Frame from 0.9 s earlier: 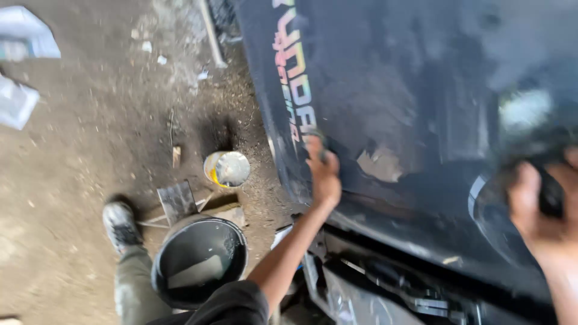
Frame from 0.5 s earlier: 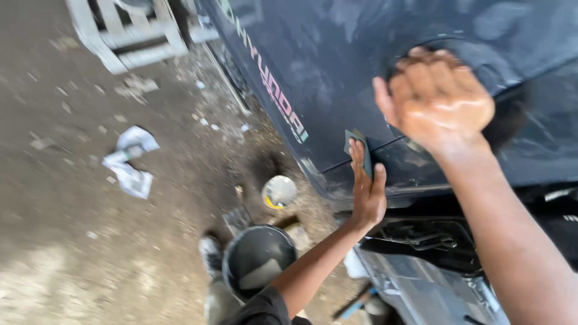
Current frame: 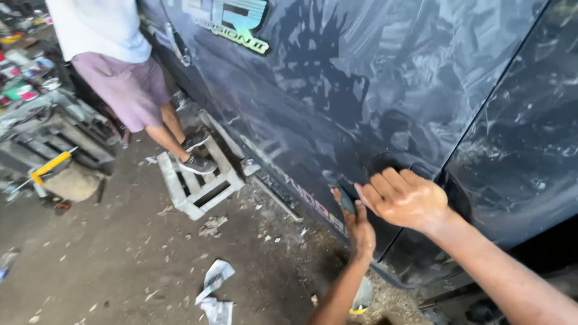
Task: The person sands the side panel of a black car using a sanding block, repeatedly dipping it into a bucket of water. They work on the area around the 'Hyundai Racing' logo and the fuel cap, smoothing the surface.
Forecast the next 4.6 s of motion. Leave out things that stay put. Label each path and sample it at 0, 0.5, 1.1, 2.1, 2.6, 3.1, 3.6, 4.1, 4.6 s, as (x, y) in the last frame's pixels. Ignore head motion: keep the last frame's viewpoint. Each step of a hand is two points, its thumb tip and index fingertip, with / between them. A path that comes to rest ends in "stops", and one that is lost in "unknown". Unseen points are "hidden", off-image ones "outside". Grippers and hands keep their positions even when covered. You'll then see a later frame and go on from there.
dark green sanding block: (345, 200) (323, 179) (320, 192) (320, 190) (318, 152) (298, 155) (311, 156) (332, 210) (339, 231)
left hand: (356, 201)/(336, 190) (336, 183)/(316, 175) (334, 195)/(316, 186) (335, 188)/(313, 181) (331, 155)/(308, 139) (311, 163)/(295, 156) (342, 166)/(322, 148) (341, 210)/(322, 194) (346, 228)/(330, 219)
right hand: (363, 186)/(384, 198) (366, 190)/(388, 206) (365, 202)/(384, 215) (364, 197)/(380, 208) (373, 180)/(388, 197) (372, 195)/(388, 212) (363, 193)/(378, 206) (369, 197)/(383, 208) (367, 196)/(385, 213)

